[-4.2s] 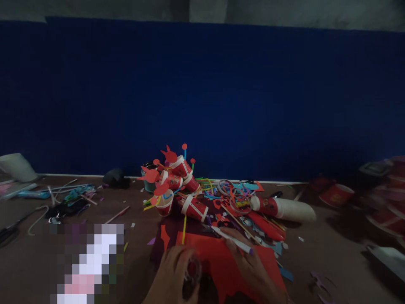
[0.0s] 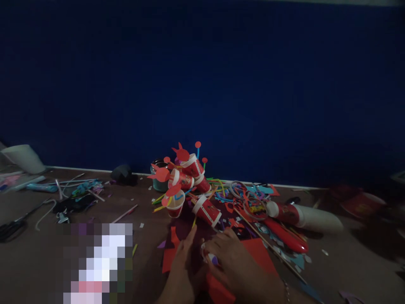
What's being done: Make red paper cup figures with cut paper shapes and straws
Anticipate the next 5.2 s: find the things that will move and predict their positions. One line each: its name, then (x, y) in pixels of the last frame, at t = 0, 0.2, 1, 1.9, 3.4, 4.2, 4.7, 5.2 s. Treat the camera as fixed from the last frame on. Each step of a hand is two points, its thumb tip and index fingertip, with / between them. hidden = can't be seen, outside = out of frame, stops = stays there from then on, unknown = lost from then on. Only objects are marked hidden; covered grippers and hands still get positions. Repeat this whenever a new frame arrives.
white marker with purple end: (211, 257) (219, 258) (228, 239) (227, 242) (203, 243) (218, 257) (229, 239) (228, 241)
red paper sheet: (231, 270) (231, 270) (230, 274) (231, 275) (231, 280) (231, 280) (221, 268) (227, 270)
small clear tape roll: (203, 251) (205, 250) (207, 260) (206, 267) hidden (206, 269) (210, 275) (214, 281)
left hand: (202, 261)/(195, 227) (205, 263)/(195, 227) (197, 276)/(194, 232) (197, 283)/(195, 235) (203, 279)/(197, 233) (208, 274)/(196, 233) outside/(228, 279) (211, 303)/(208, 257)
right hand: (208, 259)/(206, 260) (214, 257)/(209, 262) (229, 235)/(222, 235) (226, 239)/(219, 238) (204, 251)/(207, 259) (211, 255)/(215, 265) (229, 231)/(226, 239) (227, 233)/(220, 237)

